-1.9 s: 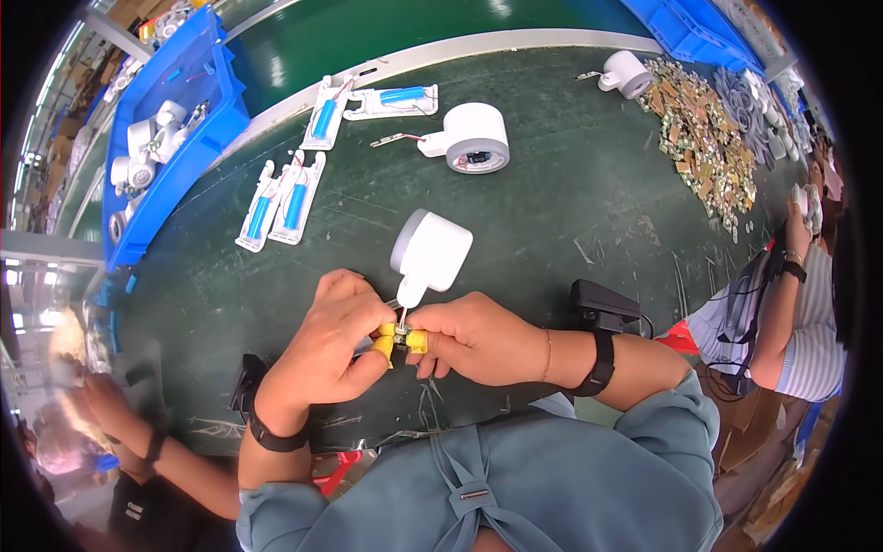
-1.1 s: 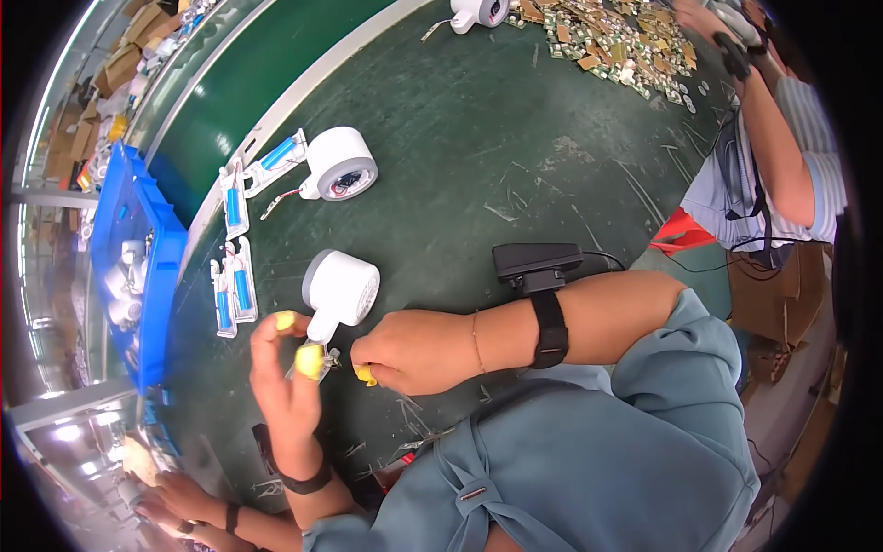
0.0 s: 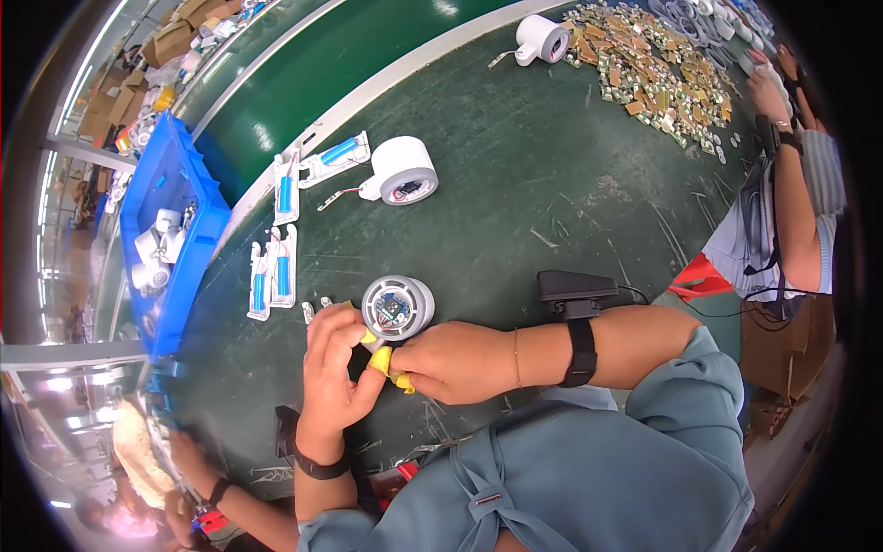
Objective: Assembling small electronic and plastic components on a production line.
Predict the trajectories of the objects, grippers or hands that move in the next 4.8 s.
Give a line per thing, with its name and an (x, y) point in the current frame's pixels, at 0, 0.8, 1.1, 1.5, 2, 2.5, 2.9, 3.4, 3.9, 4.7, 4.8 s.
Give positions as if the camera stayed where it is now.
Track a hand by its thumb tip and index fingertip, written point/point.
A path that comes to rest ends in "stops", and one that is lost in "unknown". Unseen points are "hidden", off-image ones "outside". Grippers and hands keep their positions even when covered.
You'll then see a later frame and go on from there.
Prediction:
white fan head with grey rim: (397, 308) (321, 342) (199, 382) (183, 392) stops
white fan head with grey rim: (404, 171) (404, 171) (404, 171) (408, 173) (412, 196) (404, 232) (407, 231) (409, 231) (408, 238) (404, 257) (405, 258)
white handle shell with blue battery: (331, 338) (327, 381) (277, 399) (221, 416) stops
white handle shell with blue battery: (283, 269) (283, 269) (283, 269) (283, 269) (306, 276) (339, 329) (350, 321) (349, 323) (348, 327) (353, 341) (354, 341)
left hand: (377, 356)/(366, 331) (302, 379)/(292, 362) (257, 385)/(230, 357) (361, 245)/(355, 225) (318, 326)/(305, 301) (342, 327)/(326, 312) (358, 326)/(358, 310) (381, 342)/(378, 320) (380, 344)/(384, 326) (386, 358)/(384, 337) (386, 359)/(385, 337)
right hand: (416, 383)/(408, 376) (418, 379)/(408, 376) (417, 375)/(408, 374) (405, 274)/(390, 271) (418, 271)/(405, 280) (414, 314)/(402, 312) (410, 325)/(402, 320) (413, 327)/(411, 332) (422, 330)/(418, 338) (427, 339)/(421, 344) (427, 338)/(421, 343)

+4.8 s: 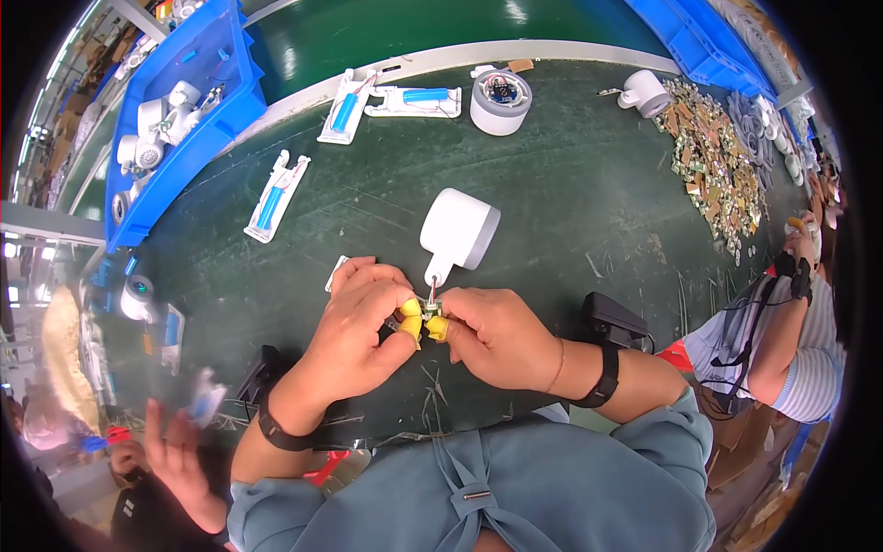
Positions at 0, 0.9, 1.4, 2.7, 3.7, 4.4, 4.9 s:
white fan head with grey rim: (459, 230) (453, 237) (449, 239) (154, 274) stops
white fan head with grey rim: (501, 102) (501, 102) (501, 102) (501, 102) (539, 173) (424, 208) (425, 218)
white handle shell with blue battery: (375, 301) (372, 303) (376, 303) (149, 329) stops
white handle shell with blue battery: hidden (268, 337) (268, 337) (268, 337) (304, 336) (388, 334) (370, 314)
left hand: (400, 329)/(411, 307) (390, 338)/(405, 315) (384, 340)/(398, 317) (135, 327)/(134, 308) (297, 313)/(300, 292) (409, 330)/(415, 307) (413, 335)/(413, 325)
right hand: (451, 321)/(444, 324) (433, 333)/(411, 340) (431, 334)/(415, 342) (516, 171)/(503, 161) (525, 247)/(505, 241) (450, 305)/(432, 325) (443, 311)/(444, 349)

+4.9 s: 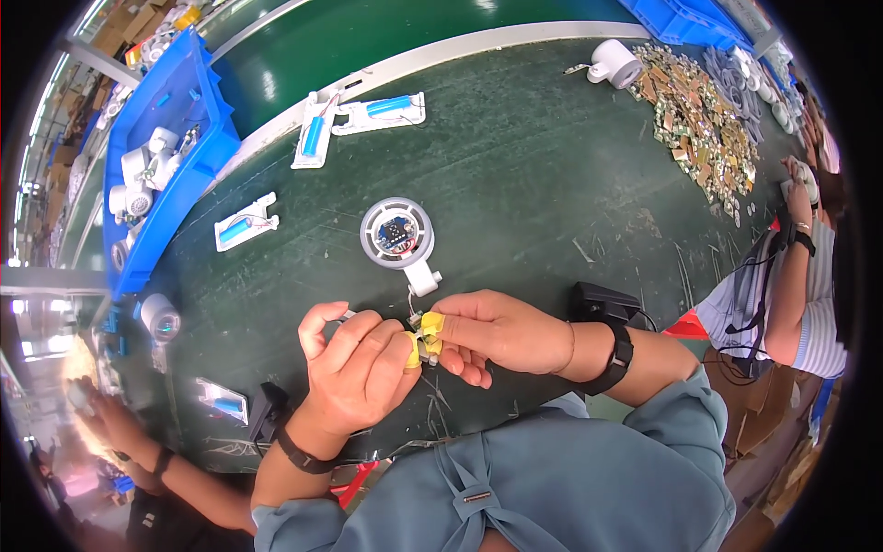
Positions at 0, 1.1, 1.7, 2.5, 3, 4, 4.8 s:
white fan head with grey rim: (396, 233) (401, 221) (406, 229) (404, 240) (401, 247) (423, 279) (179, 317)
white handle shell with blue battery: (362, 331) (392, 352) (397, 350) (374, 355) (369, 354) (305, 336) (203, 377)
white handle shell with blue battery: (222, 400) (222, 400) (222, 400) (222, 400) (222, 400) (222, 400) (242, 411)
left hand: (408, 346)/(404, 337) (405, 344)/(400, 317) (407, 344)/(401, 323) (385, 351)/(389, 329) (383, 360)/(392, 340) (406, 317)/(417, 266) (258, 430)/(239, 416)
right hand: (432, 320)/(439, 356) (439, 326)/(429, 336) (441, 331)/(428, 320) (428, 339)/(408, 344) (422, 346)/(404, 356) (438, 355)/(429, 361) (447, 343)/(435, 344)

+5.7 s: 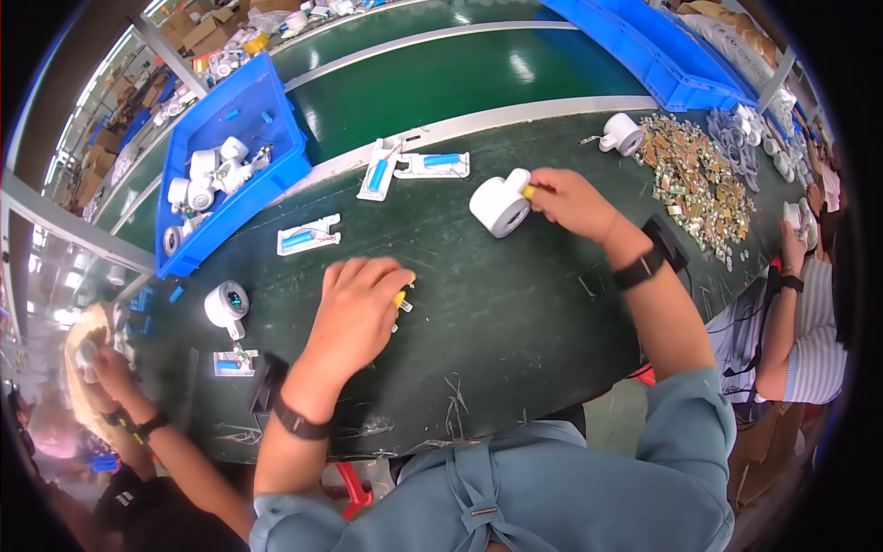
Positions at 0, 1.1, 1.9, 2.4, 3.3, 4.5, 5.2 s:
white fan head with grey rim: (499, 206) (485, 250) (481, 258) (480, 263) (475, 273) (466, 282) (501, 340)
white handle shell with blue battery: (392, 304) (437, 362) (423, 359) (427, 363) (430, 372) (417, 369) (403, 371)
left hand: (387, 304)/(404, 282) (436, 337)/(444, 318) (438, 350)/(442, 329) (436, 355)/(441, 333) (433, 356)/(441, 337) (422, 360)/(429, 345) (395, 356)/(406, 341)
right hand: (528, 195)/(525, 201) (467, 333)/(457, 332) (471, 344)/(460, 348) (473, 349)/(464, 352) (469, 347)/(457, 341) (471, 292)/(448, 250) (504, 371)/(494, 305)

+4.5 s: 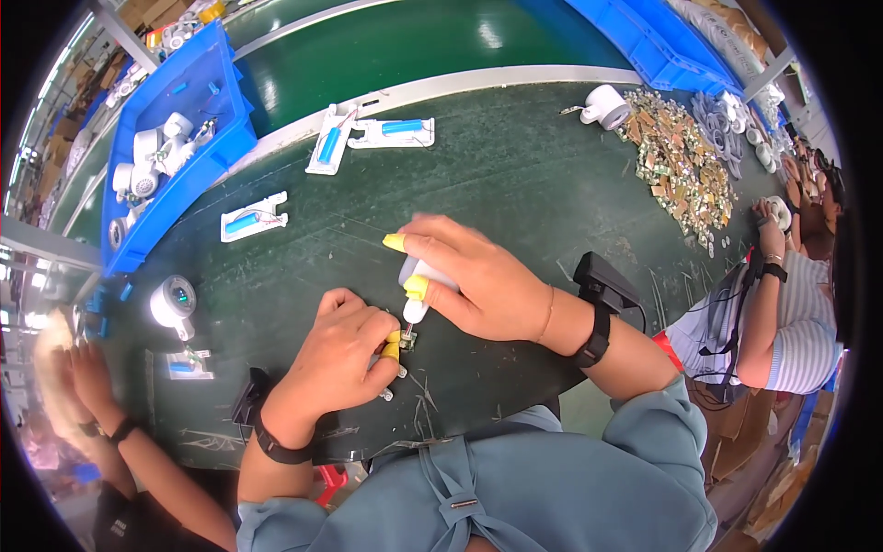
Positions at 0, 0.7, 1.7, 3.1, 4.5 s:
white fan head with grey rim: (430, 272) (468, 334) (229, 324) (153, 363) (153, 363)
white fan head with grey rim: hidden hidden hidden (493, 174) (436, 237)
white handle shell with blue battery: (252, 219) (252, 219) (252, 219) (257, 219) (359, 337)
white handle shell with blue battery: (378, 364) (364, 368) (277, 371) (134, 391) (134, 391)
left hand: (383, 354)/(390, 338) (353, 351)/(364, 335) (172, 305)/(238, 271) (264, 247)/(264, 215) (374, 344)/(382, 322)
right hand: (436, 279)/(409, 233) (475, 365)/(463, 296) (457, 244)/(443, 211) (455, 230)/(449, 217) (417, 330)/(404, 344)

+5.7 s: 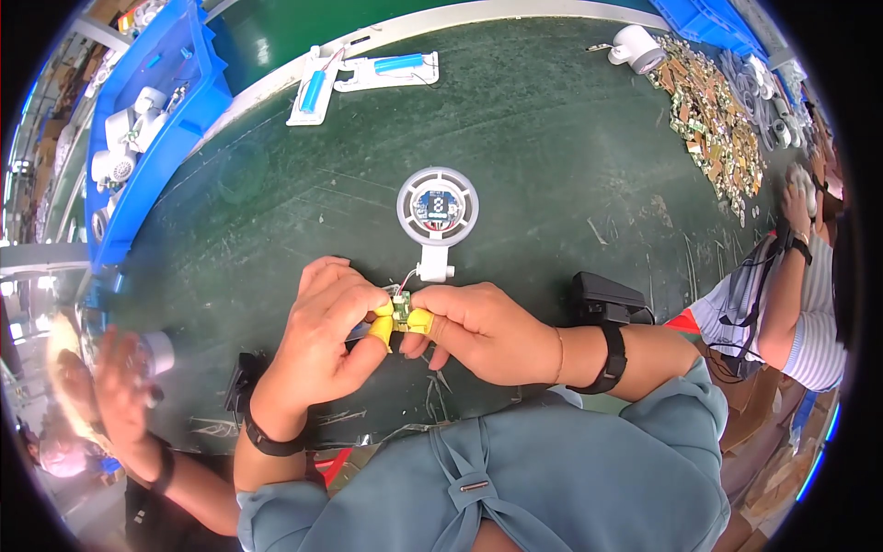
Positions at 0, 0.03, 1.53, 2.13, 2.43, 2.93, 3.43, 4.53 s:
white fan head with grey rim: (437, 207) (437, 207) (427, 266) (337, 250) (166, 251) (149, 241) stops
white fan head with grey rim: (637, 48) (637, 48) (637, 48) (637, 48) (637, 48) (574, 63) (495, 146) (467, 182)
white handle shell with blue battery: (359, 326) (359, 325) (274, 302) (256, 262) (200, 281) (138, 305) stops
white handle shell with blue battery: (313, 88) (313, 88) (313, 88) (313, 88) (313, 88) (313, 88) (313, 213) (374, 270)
left hand: (372, 331)/(383, 304) (372, 332)/(384, 305) (391, 306)/(378, 273) (304, 295)/(294, 273) (181, 291)/(157, 271) (317, 227)/(299, 182) (314, 265)/(301, 211) (393, 291)/(402, 272)
right hand: (424, 320)/(405, 327) (423, 320)/(403, 326) (472, 220)/(449, 187) (458, 220)/(443, 189) (567, 74)/(576, 44) (553, 112)/(550, 90) (454, 238)/(437, 240) (450, 293)/(443, 296)

